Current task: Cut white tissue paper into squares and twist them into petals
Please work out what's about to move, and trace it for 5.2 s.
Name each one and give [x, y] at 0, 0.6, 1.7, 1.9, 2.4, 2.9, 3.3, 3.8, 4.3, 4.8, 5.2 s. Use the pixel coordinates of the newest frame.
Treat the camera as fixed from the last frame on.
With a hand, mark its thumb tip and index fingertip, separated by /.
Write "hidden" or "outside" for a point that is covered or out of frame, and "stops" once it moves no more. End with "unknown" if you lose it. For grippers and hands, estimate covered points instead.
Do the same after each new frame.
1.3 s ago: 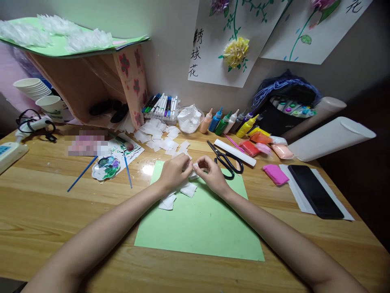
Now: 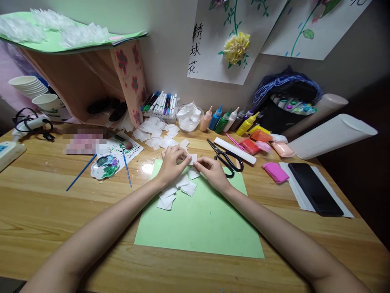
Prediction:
left hand: [192, 157]/[188, 161] [195, 162]/[194, 163] [194, 163]/[191, 166] [193, 164]/[190, 166] [193, 164]/[190, 167] [194, 164]/[190, 167] [195, 164]/[194, 165] [193, 163]/[192, 165] [194, 164]/[194, 164] [190, 161]/[188, 164] [184, 156]/[184, 157]

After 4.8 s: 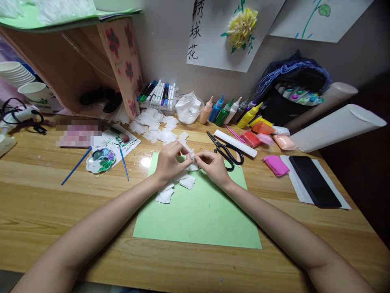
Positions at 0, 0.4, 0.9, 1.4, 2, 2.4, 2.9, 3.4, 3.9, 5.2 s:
small white tissue square: [192, 155] [193, 152] [194, 152] [183, 148] [183, 148] [183, 148] hidden hidden hidden hidden
folded white tissue piece: [193, 167] [193, 167] [193, 167] [193, 167] [193, 167] [190, 163] [192, 154] [192, 157] [190, 154] [193, 152]
left hand: [189, 154]/[186, 157] [183, 149]/[182, 151] [179, 145]/[178, 148] [162, 142]/[164, 135] [165, 144]/[167, 138] [171, 145]/[175, 142] [188, 148]/[186, 161] [190, 151]/[185, 160] [192, 152]/[189, 159] [189, 151]/[185, 158]
right hand: [194, 157]/[192, 161] [198, 154]/[198, 159] [200, 154]/[199, 158] [194, 150]/[190, 153] [196, 165]/[194, 162] [196, 163]/[194, 165] [198, 155]/[195, 156] [197, 157]/[193, 158] [192, 159]/[190, 156] [199, 152]/[199, 154]

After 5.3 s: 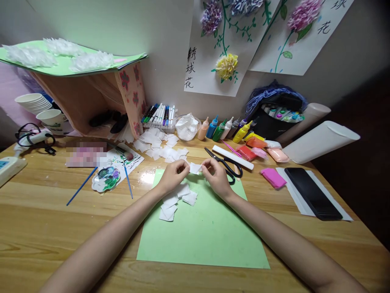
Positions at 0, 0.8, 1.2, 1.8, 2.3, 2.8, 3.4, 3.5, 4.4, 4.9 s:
black scissors: [224, 165] [224, 165] [224, 165] [224, 165] [224, 165] [221, 165] [214, 176] stops
folded white tissue piece: [195, 168] [194, 170] [196, 171] [195, 171] [196, 173] [187, 146] [191, 137] [194, 142] [196, 145] [193, 146]
left hand: [190, 168]/[187, 174] [192, 170]/[191, 171] [190, 165]/[183, 173] [190, 165]/[183, 174] [193, 168]/[187, 176] [182, 144]/[178, 157] [188, 132]/[181, 147] [192, 135]/[184, 150] [194, 139]/[187, 154] [194, 138]/[186, 152]
right hand: [202, 166]/[202, 168] [198, 169]/[199, 172] [202, 165]/[203, 172] [199, 167]/[203, 177] [198, 169]/[203, 178] [222, 171]/[229, 168] [223, 169]/[200, 184] [222, 167]/[200, 182] [218, 170]/[205, 184] [213, 173]/[207, 184]

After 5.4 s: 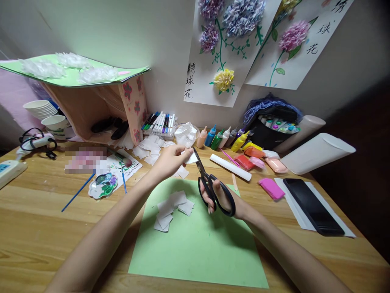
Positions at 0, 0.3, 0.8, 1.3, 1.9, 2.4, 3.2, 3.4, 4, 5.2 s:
black scissors: [211, 184] [211, 185] [211, 184] [211, 184] [206, 183] [218, 177] [222, 181] stops
folded white tissue piece: [192, 158] [192, 158] [192, 158] [192, 158] [189, 157] [187, 162] [195, 165] [200, 169] [210, 162] [215, 170]
left hand: [195, 150]/[186, 163] [196, 150]/[186, 163] [196, 150]/[186, 162] [196, 150]/[186, 164] [193, 147]/[183, 161] [193, 156]/[185, 165] [201, 158]/[189, 167] [206, 161]/[194, 171] [209, 165]/[208, 164] [217, 173]/[214, 172]
right hand: [216, 181]/[202, 193] [213, 181]/[204, 193] [222, 179]/[200, 192] [221, 179]/[201, 192] [214, 163]/[198, 190] [229, 156]/[207, 184] [218, 181]/[226, 183] [210, 170]/[213, 177] [211, 167]/[208, 170] [215, 168]/[211, 174]

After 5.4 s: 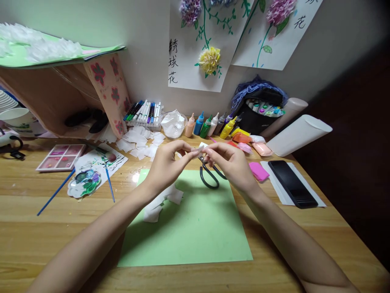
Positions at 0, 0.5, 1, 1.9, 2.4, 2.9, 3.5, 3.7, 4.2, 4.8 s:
folded white tissue piece: [202, 151] [201, 154] [199, 158] [200, 160] [200, 160] [201, 158] [200, 158] [190, 159] [164, 168] [164, 163]
left hand: [200, 153]/[197, 155] [197, 154]/[194, 152] [198, 157]/[198, 158] [198, 158]/[199, 160] [199, 158]/[199, 161] [201, 157]/[202, 160] [198, 158]/[198, 160] [186, 155]/[186, 159] [160, 166]/[164, 166] [153, 159]/[155, 156]
right hand: [206, 149]/[202, 152] [202, 153]/[200, 158] [201, 157]/[197, 163] [200, 158]/[197, 163] [200, 159]/[198, 164] [201, 159]/[199, 162] [200, 159]/[199, 163] [192, 160]/[191, 164] [166, 167]/[165, 170] [173, 166]/[174, 171]

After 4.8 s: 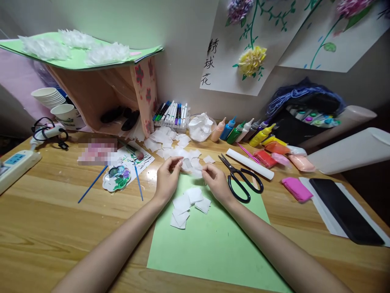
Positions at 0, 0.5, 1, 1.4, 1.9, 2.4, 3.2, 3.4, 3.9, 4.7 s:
folded white tissue piece: [192, 167] [192, 173] [196, 173] [195, 176] [194, 175] [195, 176] [195, 176] [195, 176] [196, 172] [196, 172]
left hand: [181, 161]/[182, 158] [190, 168]/[187, 162] [196, 175]/[195, 174] [193, 175]/[194, 175] [195, 176]/[195, 176] [193, 176]/[194, 176] [195, 176]/[194, 177] [194, 176]/[194, 177] [193, 171]/[193, 173] [195, 175]/[192, 175]
right hand: [201, 171]/[203, 176] [196, 173]/[195, 174] [198, 172]/[199, 183] [195, 175]/[192, 180] [196, 176]/[194, 180] [195, 177]/[192, 179] [195, 177]/[193, 180] [195, 177]/[193, 179] [201, 170]/[198, 167] [198, 173]/[197, 178]

